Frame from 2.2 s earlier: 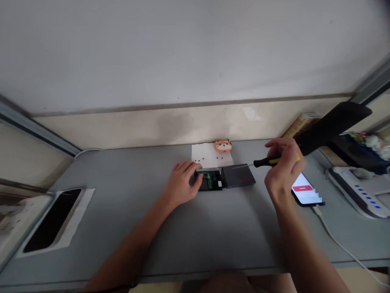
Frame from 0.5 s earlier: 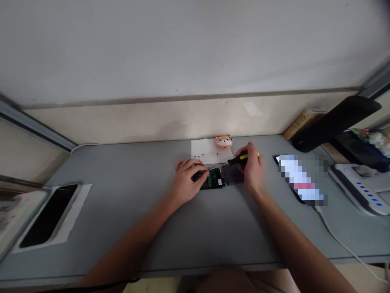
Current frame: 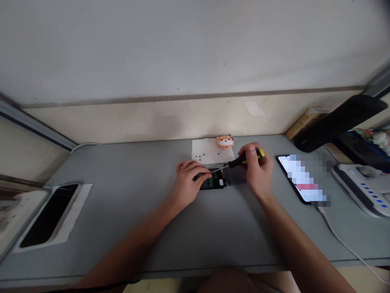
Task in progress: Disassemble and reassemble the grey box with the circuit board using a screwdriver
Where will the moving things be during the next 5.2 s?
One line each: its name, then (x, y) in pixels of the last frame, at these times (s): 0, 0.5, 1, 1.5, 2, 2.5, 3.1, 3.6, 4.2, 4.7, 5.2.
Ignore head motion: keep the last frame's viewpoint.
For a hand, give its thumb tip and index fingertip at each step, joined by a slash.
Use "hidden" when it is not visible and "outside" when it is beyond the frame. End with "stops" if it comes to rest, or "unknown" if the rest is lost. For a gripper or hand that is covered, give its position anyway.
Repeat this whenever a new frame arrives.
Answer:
black and yellow screwdriver: (239, 161) (237, 163) (238, 162) (234, 160) (230, 155) (234, 159) (235, 159) (235, 159) (235, 158) (235, 158) (234, 153)
left hand: (210, 171)/(209, 175) (218, 189)/(215, 164) (216, 186)/(216, 167) (215, 185)/(215, 175) (215, 184)/(215, 178) stops
right hand: (246, 143)/(239, 158) (236, 150)/(236, 160) (231, 151)/(233, 161) (221, 151)/(230, 161) (224, 146)/(224, 148) (230, 144)/(239, 151) (239, 137)/(239, 149) (240, 142)/(238, 153) (241, 136)/(236, 148) stops

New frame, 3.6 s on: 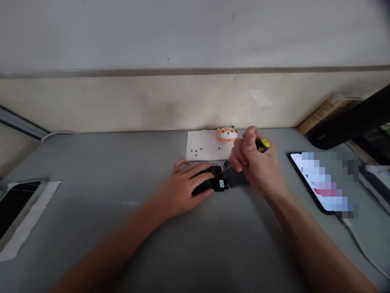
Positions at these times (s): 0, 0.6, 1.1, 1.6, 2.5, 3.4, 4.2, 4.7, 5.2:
black and yellow screwdriver: (245, 156) (244, 154) (244, 154) (242, 147) (247, 154) (240, 151) (242, 154) (247, 140) (238, 150)
left hand: (212, 187)/(214, 178) (212, 187)/(214, 179) (212, 187)/(214, 179) (212, 186)/(212, 179) (212, 187)/(215, 178) (212, 186)/(214, 178) (211, 187)/(214, 179) (201, 176)/(210, 174) (196, 164)/(196, 162)
right hand: (257, 129)/(248, 147) (257, 121)/(245, 140) (259, 122)/(246, 142) (258, 124)/(243, 139) (250, 130)/(249, 149) (260, 124)/(246, 141) (250, 125)/(240, 150) (260, 121)/(247, 140) (258, 120)/(237, 147)

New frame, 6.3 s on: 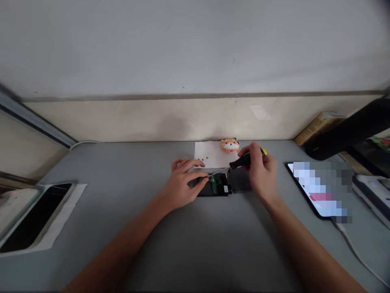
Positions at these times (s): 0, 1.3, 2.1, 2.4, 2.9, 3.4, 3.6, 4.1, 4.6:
black and yellow screwdriver: (240, 162) (228, 165) (227, 166) (225, 166) (209, 158) (212, 161) (215, 158) (216, 158) (219, 157)
left hand: (205, 175)/(208, 178) (195, 174)/(203, 176) (195, 174)/(202, 177) (196, 175)/(203, 178) (196, 175)/(203, 178) (195, 175)/(203, 177) (196, 175)/(203, 177) stops
right hand: (253, 138)/(240, 158) (234, 150)/(229, 162) (232, 151)/(228, 162) (227, 151)/(226, 164) (202, 143)/(213, 156) (202, 151)/(214, 162) (209, 143)/(214, 155) (212, 137)/(220, 154) (221, 131)/(226, 151)

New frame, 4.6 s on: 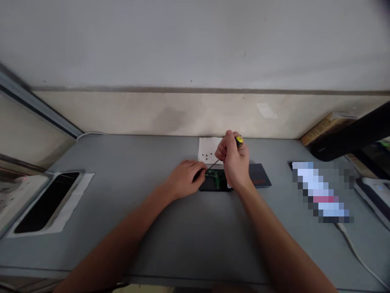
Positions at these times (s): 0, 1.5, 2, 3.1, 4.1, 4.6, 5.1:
right hand: (229, 127)/(232, 148) (230, 129)/(225, 149) (235, 127)/(221, 143) (221, 133)/(229, 146) (238, 125)/(222, 136) (241, 123)/(223, 136) (241, 123)/(228, 138)

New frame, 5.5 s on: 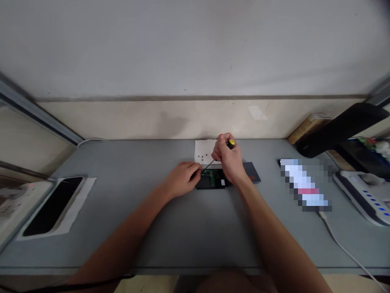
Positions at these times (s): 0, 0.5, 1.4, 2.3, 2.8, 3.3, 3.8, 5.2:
black and yellow screwdriver: (221, 153) (218, 155) (251, 173) (238, 154) (230, 155) (236, 153) (235, 160) (241, 154)
grey box base with circuit board: (211, 178) (211, 179) (216, 181) (221, 181) (218, 179) (218, 174) (218, 175) (206, 176)
grey vented box cover: (250, 173) (250, 173) (239, 175) (222, 178) (218, 176) (218, 168) (218, 167) (207, 168)
left hand: (199, 171)/(202, 174) (198, 172)/(202, 174) (202, 190)/(207, 169) (210, 189)/(213, 171) (206, 175)/(208, 171) (204, 164)/(202, 179) (200, 170)/(206, 165) (194, 172)/(204, 166)
right hand: (221, 132)/(224, 145) (214, 135)/(223, 144) (244, 185)/(233, 170) (256, 138)/(240, 151) (239, 146)/(230, 153) (252, 140)/(238, 150) (247, 143)/(238, 157) (260, 139)/(243, 151)

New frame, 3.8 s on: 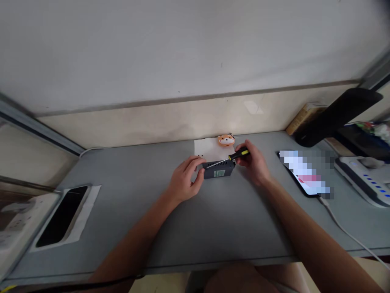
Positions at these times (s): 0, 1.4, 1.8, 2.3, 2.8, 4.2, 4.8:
black and yellow screwdriver: (234, 155) (240, 149) (246, 154) (244, 154) (246, 154) (221, 156) (242, 148)
grey box base with circuit board: (218, 172) (207, 174) (208, 175) (208, 175) (210, 174) (207, 175) (212, 176)
grey vented box cover: (218, 164) (207, 166) (210, 166) (210, 166) (211, 166) (207, 167) (212, 166)
left hand: (200, 169)/(206, 163) (195, 172)/(204, 165) (200, 172)/(208, 168) (203, 175)/(214, 168) (210, 178)/(219, 170) (173, 153)/(181, 153) (205, 173)/(202, 166)
right hand: (243, 138)/(237, 152) (256, 133)/(241, 147) (260, 132)/(248, 150) (258, 133)/(247, 150) (260, 132)/(248, 150) (226, 152)/(221, 156) (255, 135)/(244, 145)

